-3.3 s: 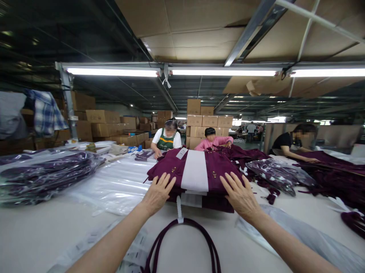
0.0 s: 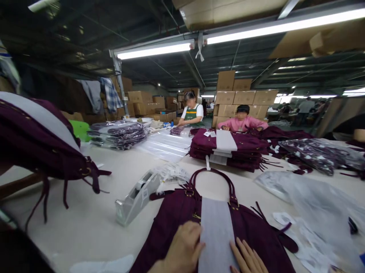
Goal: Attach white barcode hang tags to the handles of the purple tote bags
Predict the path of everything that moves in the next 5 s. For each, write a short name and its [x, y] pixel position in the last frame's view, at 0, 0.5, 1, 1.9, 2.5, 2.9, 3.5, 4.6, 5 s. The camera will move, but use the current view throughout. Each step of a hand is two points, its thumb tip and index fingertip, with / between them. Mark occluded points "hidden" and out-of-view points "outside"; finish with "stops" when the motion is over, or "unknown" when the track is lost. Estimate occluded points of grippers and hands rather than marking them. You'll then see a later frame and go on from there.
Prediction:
left hand: [199, 238]/[201, 230] [164, 179]/[167, 179] [166, 177]/[168, 180] [168, 180]/[170, 178] [171, 175]/[172, 179] [172, 178]/[174, 181] [165, 188]/[171, 177] [169, 184]/[173, 182] [168, 185]/[171, 182]

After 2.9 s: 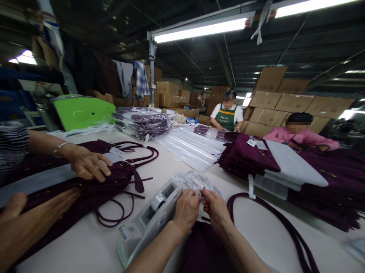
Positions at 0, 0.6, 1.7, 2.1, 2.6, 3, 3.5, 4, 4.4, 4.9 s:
white barcode hang tag: hidden hidden hidden hidden hidden hidden hidden [214, 185] [233, 180] [291, 238]
bundle of white barcode tags: [195, 184] [197, 187] [195, 188] [202, 189] [200, 190] [199, 188] [199, 192] [198, 192] [200, 193] [197, 196]
left hand: [198, 198]/[200, 203] [186, 208]/[195, 192] [193, 204]/[197, 201] [191, 205]/[194, 201] [193, 204]/[194, 203] [192, 204]/[193, 203] [191, 203]/[191, 202] [191, 202]/[191, 203] [191, 203]/[191, 202] [191, 213]/[196, 198]
right hand: [204, 188]/[202, 191] [213, 174]/[213, 178] [215, 184]/[214, 186] [219, 181]/[216, 183] [221, 174]/[220, 178] [210, 184]/[209, 188] [222, 180]/[220, 184] [216, 180]/[216, 184] [235, 175]/[234, 179] [304, 232]/[287, 229]

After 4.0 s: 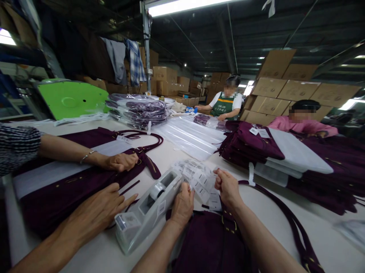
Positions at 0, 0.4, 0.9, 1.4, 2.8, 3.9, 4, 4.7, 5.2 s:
white barcode hang tag: [214, 174] [235, 169] [295, 224] outside outside outside outside [256, 265] outside
left hand: [191, 191]/[191, 191] [191, 191]/[191, 190] [191, 201]/[196, 186] outside [225, 226]/[220, 222] [214, 215]/[221, 216] [213, 215]/[220, 216] [209, 215]/[213, 215] [216, 221]/[219, 227]
right hand: [217, 169]/[216, 173] [236, 163]/[235, 167] [312, 219]/[291, 216] outside [254, 243]/[248, 248] [246, 246]/[236, 234] [248, 256]/[237, 236] [253, 263]/[248, 253] [244, 236]/[238, 238]

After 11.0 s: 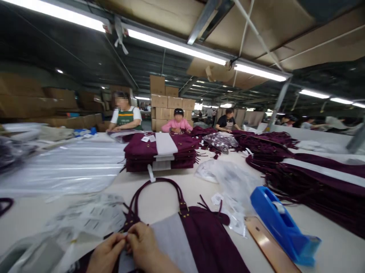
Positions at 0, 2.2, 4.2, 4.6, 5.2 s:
white barcode hang tag: [127, 262] hidden hidden outside outside
small white tag in clear sleeve: hidden [217, 201] hidden [149, 257] [161, 251]
right hand: [129, 240]/[124, 237] [221, 199]/[218, 199] unknown

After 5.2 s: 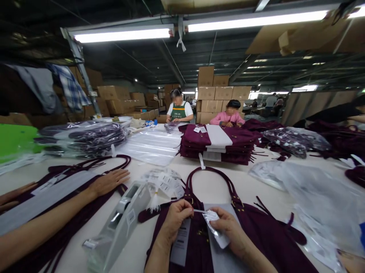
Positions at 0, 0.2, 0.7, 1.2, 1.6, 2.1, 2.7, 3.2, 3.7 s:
small white tag in clear sleeve: [217, 229] [215, 232] [212, 236] [212, 238] [213, 237] [218, 233] [221, 228] [222, 224] hidden
left hand: [192, 210]/[191, 212] [190, 209]/[190, 211] [193, 210]/[191, 213] [194, 211]/[192, 214] [183, 202]/[180, 201] [184, 203]/[181, 201] [183, 202]/[183, 203] [185, 204]/[185, 201] [185, 205]/[189, 200]
right hand: [210, 224]/[206, 213] [210, 228]/[205, 216] [207, 231]/[203, 221] [207, 234]/[202, 222] [211, 235]/[204, 221] [187, 214]/[183, 209] [195, 201]/[194, 208] [191, 202]/[193, 206] [191, 200]/[194, 203]

